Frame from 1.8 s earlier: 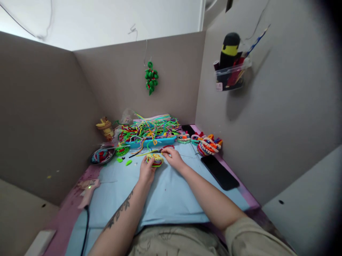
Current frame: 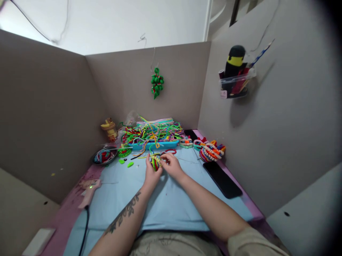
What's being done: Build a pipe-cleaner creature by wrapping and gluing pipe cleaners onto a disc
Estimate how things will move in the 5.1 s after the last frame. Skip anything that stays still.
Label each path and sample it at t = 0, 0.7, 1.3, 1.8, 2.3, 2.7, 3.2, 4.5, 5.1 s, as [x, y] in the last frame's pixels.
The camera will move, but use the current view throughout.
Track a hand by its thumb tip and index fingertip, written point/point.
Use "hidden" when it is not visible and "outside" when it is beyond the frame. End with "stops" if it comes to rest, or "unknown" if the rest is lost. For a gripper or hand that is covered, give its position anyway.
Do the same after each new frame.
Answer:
multicolored pipe-cleaner disc creature: [156, 162] [157, 162] [147, 165] [150, 166] [145, 163] [145, 161] [146, 157] stops
pink hot glue gun: [90, 190] [90, 190] [90, 190] [81, 168] [161, 135] [169, 159] [162, 166] hidden [161, 166]
left hand: [162, 166]/[150, 154] [162, 168]/[152, 155] [145, 162]/[143, 161] [147, 163]/[145, 161] [144, 160]/[141, 157] [146, 161]/[137, 155] [148, 162]/[136, 153] [148, 162]/[137, 153] [148, 162]/[133, 153]

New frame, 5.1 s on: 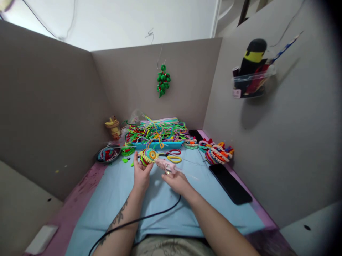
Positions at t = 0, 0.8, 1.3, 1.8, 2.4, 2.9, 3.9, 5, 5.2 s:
multicolored pipe-cleaner disc creature: [149, 156] [149, 159] [148, 161] [147, 166] [156, 165] [156, 166] [155, 165] [152, 167] [153, 167]
pink hot glue gun: [166, 166] [113, 164] [88, 182] [93, 184] stops
right hand: [164, 176]/[157, 161] [104, 170]/[106, 171] [82, 190]/[82, 189] [148, 170]/[144, 170] [163, 167]/[157, 163] [163, 166]/[158, 163] [162, 168]/[156, 164] [161, 169]/[157, 167] [160, 171]/[154, 165]

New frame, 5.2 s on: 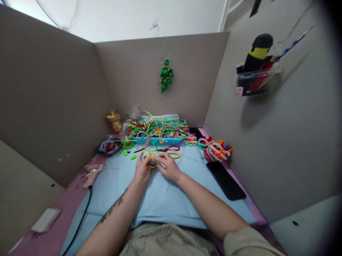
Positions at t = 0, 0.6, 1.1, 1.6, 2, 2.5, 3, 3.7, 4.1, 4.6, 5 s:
left hand: [150, 157]/[144, 152] [152, 158]/[146, 152] [150, 156]/[146, 151] [140, 162]/[147, 147] [153, 162]/[148, 147] [154, 158]/[147, 148] [152, 156]/[146, 150] [148, 156]/[144, 151] [151, 156]/[143, 149] stops
right hand: [158, 165]/[153, 158] [157, 165]/[152, 158] [157, 165]/[152, 158] [159, 164]/[154, 156] [159, 163]/[156, 157] [159, 164]/[154, 158] [160, 163]/[158, 153] [157, 166]/[152, 157] stops

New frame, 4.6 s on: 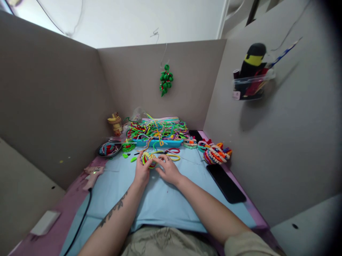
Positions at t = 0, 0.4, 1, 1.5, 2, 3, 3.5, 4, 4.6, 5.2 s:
multicolored pipe-cleaner disc creature: [149, 160] [149, 161] [150, 161] [151, 160] [155, 160] [156, 160] stops
left hand: [152, 159]/[143, 151] [152, 159]/[143, 151] [148, 158]/[144, 153] [146, 158]/[147, 154] [149, 159]/[148, 153] [155, 162]/[147, 157] [153, 163]/[146, 153] [149, 166]/[152, 155] [156, 155]/[155, 141] [146, 150]/[138, 136]
right hand: [157, 169]/[153, 159] [157, 170]/[152, 160] [158, 167]/[157, 156] [159, 162]/[160, 157] [161, 162]/[163, 156] [166, 162]/[169, 153] unknown

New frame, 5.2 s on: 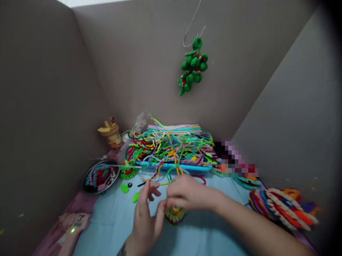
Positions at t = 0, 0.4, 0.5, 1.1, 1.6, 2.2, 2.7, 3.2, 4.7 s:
orange pipe cleaner: hidden hidden hidden hidden hidden [177, 141] [178, 129] [194, 124] hidden
left hand: [160, 204]/[147, 184] [157, 206]/[167, 208] [154, 203]/[160, 208] [148, 199]/[149, 200] [147, 198]/[149, 193] [150, 200]/[155, 193] [152, 203]/[157, 194] [155, 202]/[160, 193] [143, 193]/[145, 190]
right hand: [165, 206]/[176, 206] [175, 128]/[174, 125] [173, 132]/[173, 124] [170, 147]/[168, 145] [177, 148]/[174, 146] [182, 146]/[181, 142] [185, 126]/[186, 128] [202, 117]/[205, 118] [186, 178]/[178, 174]

